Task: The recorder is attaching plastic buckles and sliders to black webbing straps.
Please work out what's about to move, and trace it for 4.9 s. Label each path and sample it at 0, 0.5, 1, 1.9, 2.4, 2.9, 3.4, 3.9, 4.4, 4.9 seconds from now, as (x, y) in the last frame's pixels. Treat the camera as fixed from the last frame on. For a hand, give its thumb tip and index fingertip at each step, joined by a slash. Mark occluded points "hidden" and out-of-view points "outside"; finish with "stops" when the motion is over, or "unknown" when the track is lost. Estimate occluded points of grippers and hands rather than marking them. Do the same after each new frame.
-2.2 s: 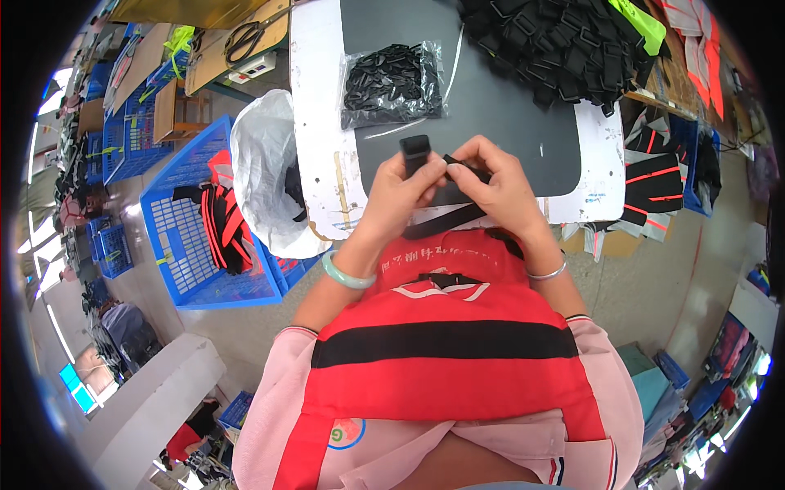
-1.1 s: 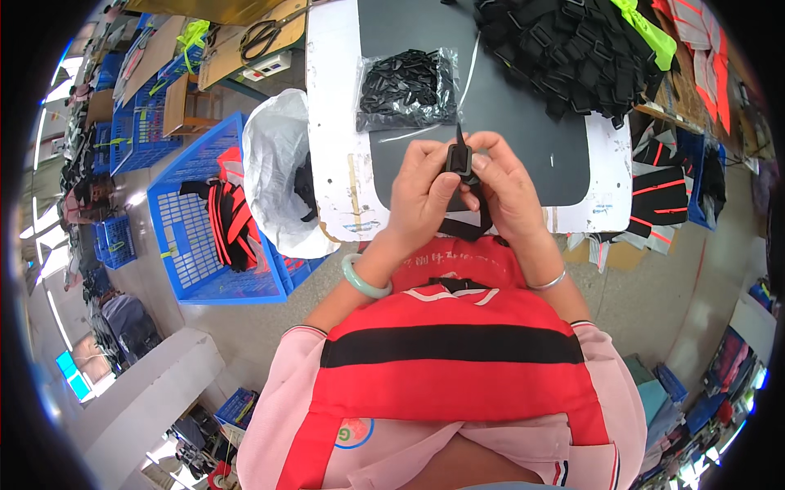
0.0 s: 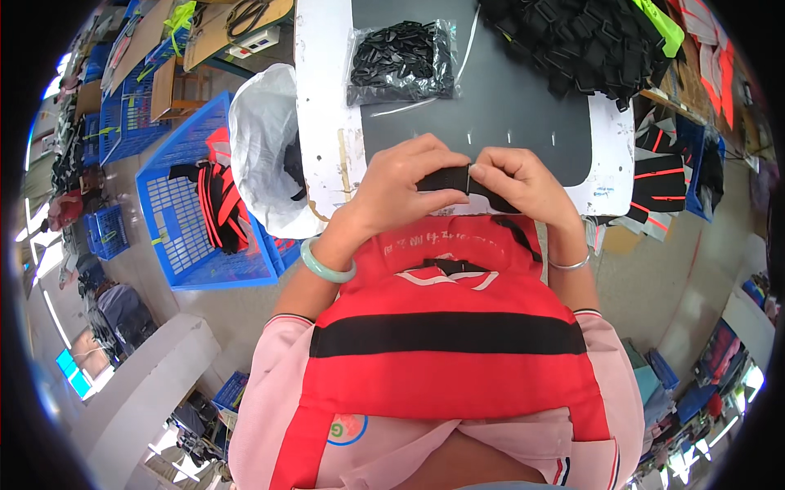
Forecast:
black webbing strap with slider: (459, 180) (437, 180) (270, 169) hidden hidden hidden hidden hidden hidden hidden
black webbing strap with slider: hidden hidden hidden (503, 47) (528, 64) (556, 121) (433, 85) (456, 100) (487, 122) (443, 195)
left hand: (452, 190)/(461, 158) (418, 163)/(425, 169) (138, 221)/(149, 205) (477, 59)/(495, 75) (474, 124)/(474, 122) (367, 38)/(376, 35) (434, 30)/(435, 24) (409, 47)/(402, 45) (472, 101)/(470, 103) (457, 123)/(459, 112)
right hand: (477, 177)/(484, 184) (427, 192)/(436, 156) (570, 40)/(576, 24) (503, 93)/(510, 91) (521, 95)/(496, 103) (666, 180)/(645, 163) (491, 147)/(469, 155) (496, 166)/(498, 151) (501, 136)/(506, 143) (474, 136)/(481, 144)

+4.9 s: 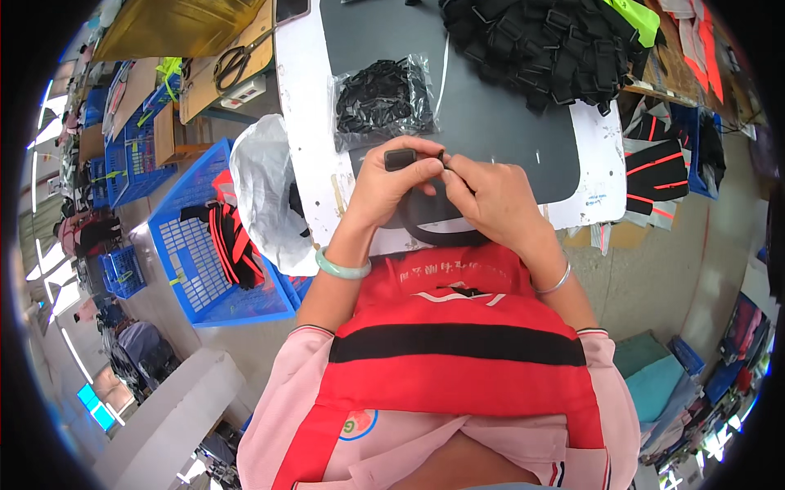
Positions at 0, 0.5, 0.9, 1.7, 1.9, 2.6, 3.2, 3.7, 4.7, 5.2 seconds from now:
black webbing strap with slider: (429, 233) (438, 239) (437, 184) (457, 236) (450, 203) (451, 223) (419, 215) (264, 228) hidden hidden
left hand: (434, 162)/(436, 150) (443, 173)/(442, 173) (398, 145)/(423, 163) (464, 210)/(456, 164) (451, 226)/(442, 185) (459, 235)/(448, 209) (357, 203)/(375, 199) (213, 210)/(223, 211) (514, 34)/(504, 0) (527, 38)/(520, 28)
right hand: (452, 173)/(461, 178) (452, 165)/(454, 160) (449, 178)/(449, 182) (459, 190)/(441, 182) (539, 163)/(523, 159) (456, 200)/(466, 204) (429, 228)/(443, 198) (487, 183)/(485, 179) (536, 139)/(549, 133) (542, 140)/(552, 138)

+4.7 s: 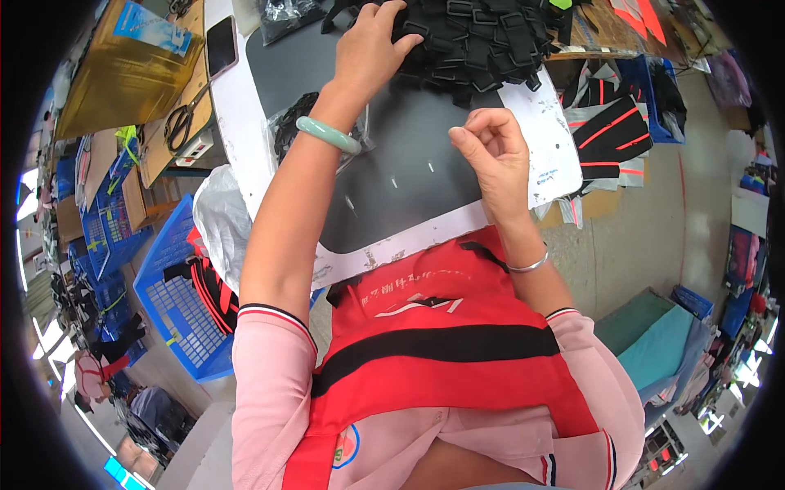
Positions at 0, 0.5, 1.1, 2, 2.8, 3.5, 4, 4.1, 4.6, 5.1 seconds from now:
left hand: (420, 36)/(404, 5) (434, 37)/(425, 28) (418, 168)/(422, 155) (411, 189)/(414, 185) (405, 164)/(405, 163) (421, 159)/(421, 154) (433, 166)/(435, 158) (432, 166)/(434, 159) (431, 174)/(427, 170) (427, 163)/(422, 160)
right hand: (456, 133)/(469, 124) (464, 133)/(475, 127) (435, 157)/(454, 152) (437, 182)/(447, 176) (433, 179)/(448, 171) (450, 162)/(456, 154) (447, 163)/(455, 160) (444, 165)/(453, 160) (447, 172)/(455, 166) (450, 168)/(458, 159)

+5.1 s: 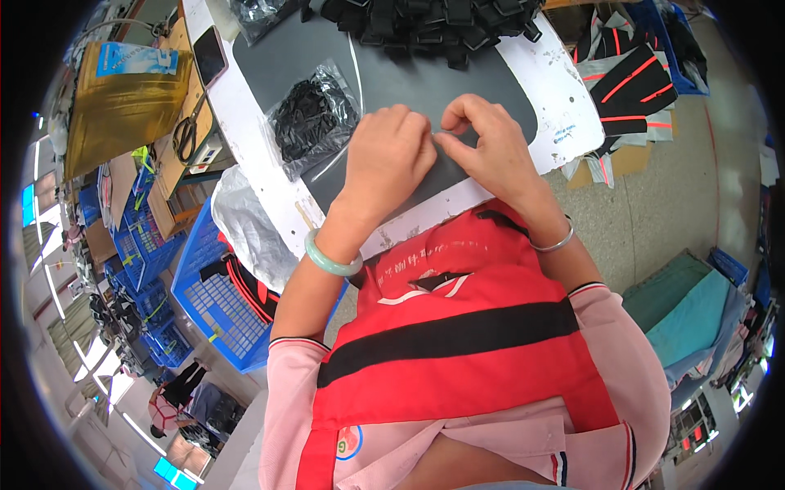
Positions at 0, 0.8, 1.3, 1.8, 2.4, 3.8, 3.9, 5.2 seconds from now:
black webbing strap with slider: hidden (381, 18) (392, 118) (377, 185) (395, 192) (410, 232) (410, 233) (401, 241)
left hand: (424, 136)/(417, 133) (388, 32)/(374, 19) (382, 167)/(385, 165) (269, 217)/(271, 212) (332, 118)/(318, 114) (349, 164)/(354, 155) (350, 165)/(355, 156) (374, 180)/(375, 182)
right hand: (449, 137)/(455, 127) (670, 349)/(617, 357) (403, 97)/(386, 108) (520, 55)/(487, 76) (411, 132)/(426, 139) (379, 167)/(395, 166) (377, 167)/(392, 166) (391, 181)/(395, 172)

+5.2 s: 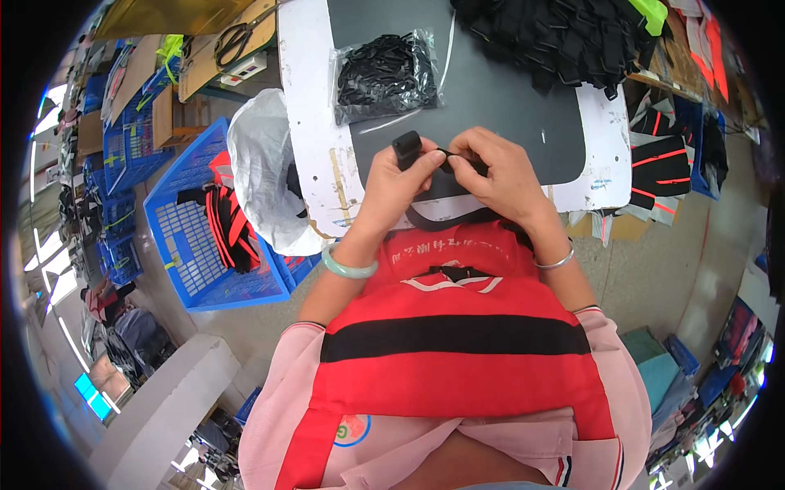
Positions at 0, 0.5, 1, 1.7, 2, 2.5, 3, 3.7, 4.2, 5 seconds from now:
black webbing strap with slider: (442, 223) (436, 172) (466, 178) (455, 164) (461, 172) (410, 164) (266, 157) hidden hidden hidden
black webbing strap with slider: hidden hidden hidden hidden hidden hidden hidden (518, 18) (504, 94) (433, 175)
left hand: (438, 154)/(436, 157) (373, 115)/(443, 120) (469, 172)/(465, 134) (458, 182)/(450, 150) (469, 188)/(458, 161) (329, 142)/(343, 141) (213, 164)/(226, 161) (452, 125)/(448, 119) (459, 171)/(456, 167) (379, 89)/(368, 80)
right hand: (457, 162)/(462, 155) (449, 163)/(451, 174) (468, 144)/(451, 134) (483, 157)/(493, 170) (472, 163)/(476, 158) (449, 176)/(458, 153) (477, 154)/(478, 134) (523, 33)/(543, 20) (505, 122)/(486, 113) (491, 140)/(485, 157)

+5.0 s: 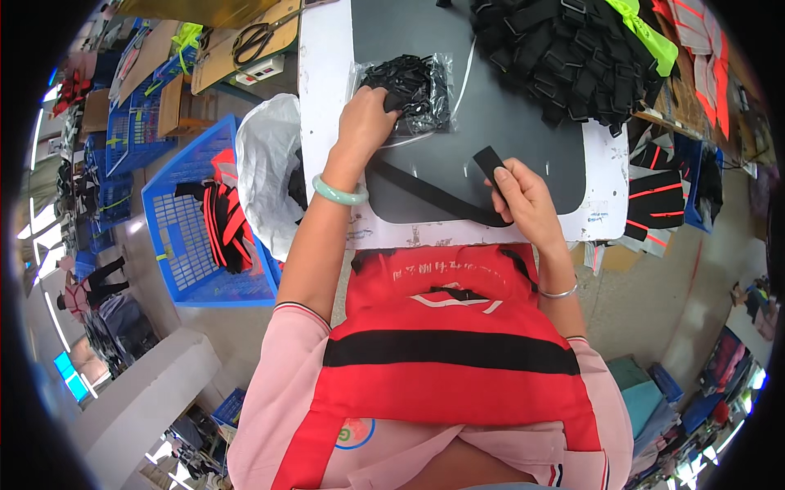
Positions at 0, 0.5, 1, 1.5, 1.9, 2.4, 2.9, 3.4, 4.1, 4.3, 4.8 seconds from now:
black webbing strap with slider: (439, 198) (448, 226) (451, 238) (460, 241) (461, 238) (463, 243) (443, 212) (425, 204) (442, 197) (448, 201) (452, 197)
left hand: (394, 107)/(384, 97) (430, 131)/(425, 133) (449, 166)/(452, 158) (455, 165)/(458, 162) (454, 160)/(457, 167) (440, 170)/(434, 176) (426, 171)/(419, 169) (385, 170)/(426, 153) (467, 225)/(447, 187) (456, 224)/(449, 190) (451, 216)/(449, 181)
right hand: (499, 170)/(491, 186) (455, 154)/(464, 157) (468, 172)/(473, 176) (471, 164)/(476, 174) (473, 154)/(474, 162) (460, 167)/(465, 166) (453, 190)/(465, 188) (438, 193)/(440, 209) (456, 185)/(447, 183) (526, 175)/(509, 181) (484, 192)/(495, 204)

